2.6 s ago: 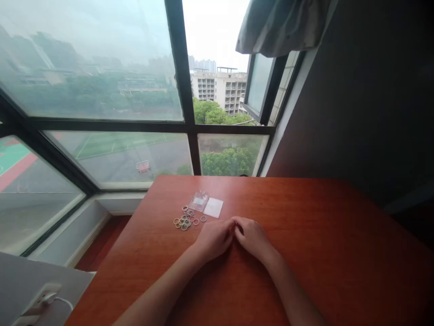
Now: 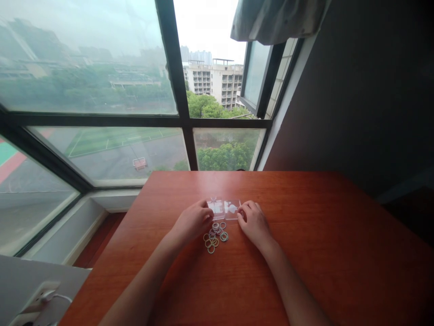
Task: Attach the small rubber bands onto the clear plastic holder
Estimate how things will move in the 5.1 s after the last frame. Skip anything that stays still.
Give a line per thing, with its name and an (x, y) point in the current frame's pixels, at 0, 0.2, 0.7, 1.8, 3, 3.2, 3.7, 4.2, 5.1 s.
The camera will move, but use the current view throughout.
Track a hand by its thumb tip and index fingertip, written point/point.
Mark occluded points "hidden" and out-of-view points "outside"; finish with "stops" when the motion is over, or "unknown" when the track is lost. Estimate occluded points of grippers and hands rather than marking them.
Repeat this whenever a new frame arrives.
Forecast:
left hand: (212, 218)/(211, 223) (212, 219)/(210, 224) (209, 234)/(211, 221) (216, 236)/(215, 230) (208, 219)/(206, 225) (208, 219)/(205, 225) (209, 220)/(206, 226) (207, 214)/(204, 219) (206, 215)/(206, 218)
right hand: (241, 213)/(239, 214) (241, 213)/(238, 213) (242, 212)/(239, 207) (232, 238)/(231, 234) (241, 218)/(240, 222) (241, 219)/(240, 222) (241, 219)/(239, 222) (239, 218)/(237, 220) (226, 228)/(226, 229)

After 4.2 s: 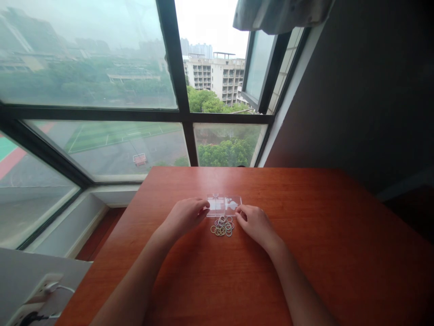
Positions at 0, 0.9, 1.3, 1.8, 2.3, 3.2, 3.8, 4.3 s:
left hand: (207, 210)/(204, 214) (206, 211)/(206, 214) (207, 212)/(205, 218) (219, 213)/(222, 211) (208, 201)/(209, 202) (221, 214)/(223, 216) (207, 199)/(209, 200) (210, 202)/(211, 203)
right hand: (239, 214)/(237, 216) (226, 224)/(226, 225) (229, 221)/(226, 222) (229, 213)/(226, 214) (228, 219)/(225, 220) (229, 215)/(227, 216) (227, 219)/(225, 220) (226, 225)/(224, 225)

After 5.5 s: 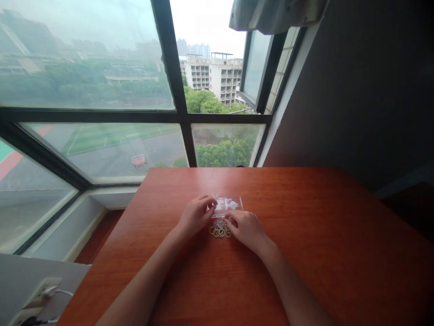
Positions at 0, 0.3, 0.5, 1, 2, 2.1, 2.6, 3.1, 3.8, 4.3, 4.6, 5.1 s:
left hand: (213, 208)/(217, 207) (217, 211)/(222, 211) (220, 216)/(225, 216) (221, 216)/(224, 217) (210, 203)/(213, 202) (210, 204)/(214, 202) (210, 207)/(216, 205) (211, 209)/(217, 208) (215, 211)/(219, 212) stops

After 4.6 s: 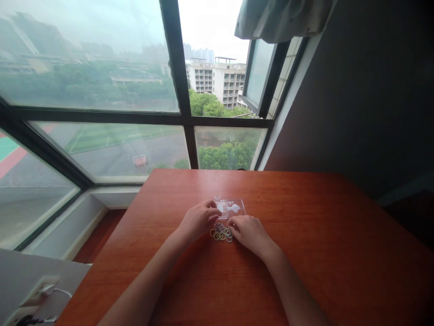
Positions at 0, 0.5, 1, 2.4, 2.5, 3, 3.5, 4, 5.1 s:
left hand: (217, 217)/(221, 219) (216, 216)/(221, 216) (221, 218)/(223, 222) (216, 230)/(218, 232) (215, 228)/(216, 233) (210, 204)/(212, 206) (208, 205)/(211, 204) (211, 207)/(214, 207) (219, 211)/(221, 213)
right hand: (231, 226)/(231, 230) (228, 228)/(227, 229) (230, 220)/(227, 220) (228, 231)/(224, 233) (228, 229)/(225, 232) (229, 227)/(227, 229) (238, 227)/(236, 228) (233, 230)/(233, 232) (232, 219)/(230, 219)

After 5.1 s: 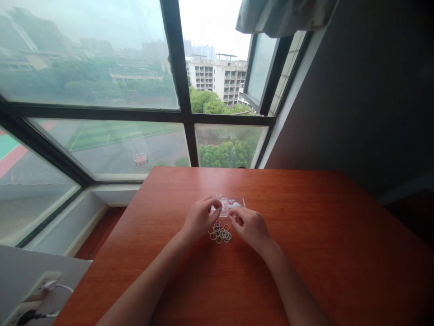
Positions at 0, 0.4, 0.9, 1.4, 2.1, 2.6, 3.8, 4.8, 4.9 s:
left hand: (219, 209)/(220, 211) (208, 201)/(211, 201) (208, 203)/(211, 203) (207, 204)/(211, 204) (213, 210)/(216, 213) (216, 212)/(218, 215) (218, 219)/(220, 221) (217, 207)/(220, 206) (219, 211)/(222, 212)
right hand: (232, 217)/(229, 217) (232, 219)/(230, 219) (234, 222)/(232, 224) (237, 223)/(236, 224) (230, 227)/(229, 229) (232, 221)/(230, 221) (231, 220)/(229, 220) (223, 225)/(221, 226) (227, 219)/(224, 219)

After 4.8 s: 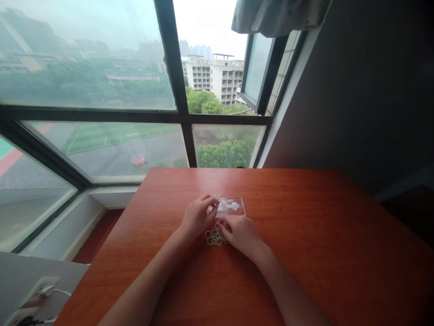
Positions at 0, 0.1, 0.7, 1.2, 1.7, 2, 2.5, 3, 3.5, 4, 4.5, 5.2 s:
left hand: (216, 207)/(219, 206) (217, 211)/(221, 212) (218, 211)/(222, 213) (214, 203)/(217, 200) (213, 206)/(218, 204) (213, 208)/(219, 206) (222, 215)/(223, 217) (222, 216)/(223, 219) (216, 202)/(216, 204) (212, 201)/(215, 200) (212, 206)/(216, 205) (217, 209)/(220, 209)
right hand: (222, 225)/(220, 226) (226, 219)/(223, 219) (228, 213)/(225, 212) (219, 227)/(219, 227) (223, 228)/(224, 229) (225, 227)/(225, 228) (230, 215)/(230, 216) (230, 214)/(229, 216) (227, 220)/(224, 221) (221, 227)/(219, 229) (228, 225)/(226, 227) (227, 222)/(228, 223)

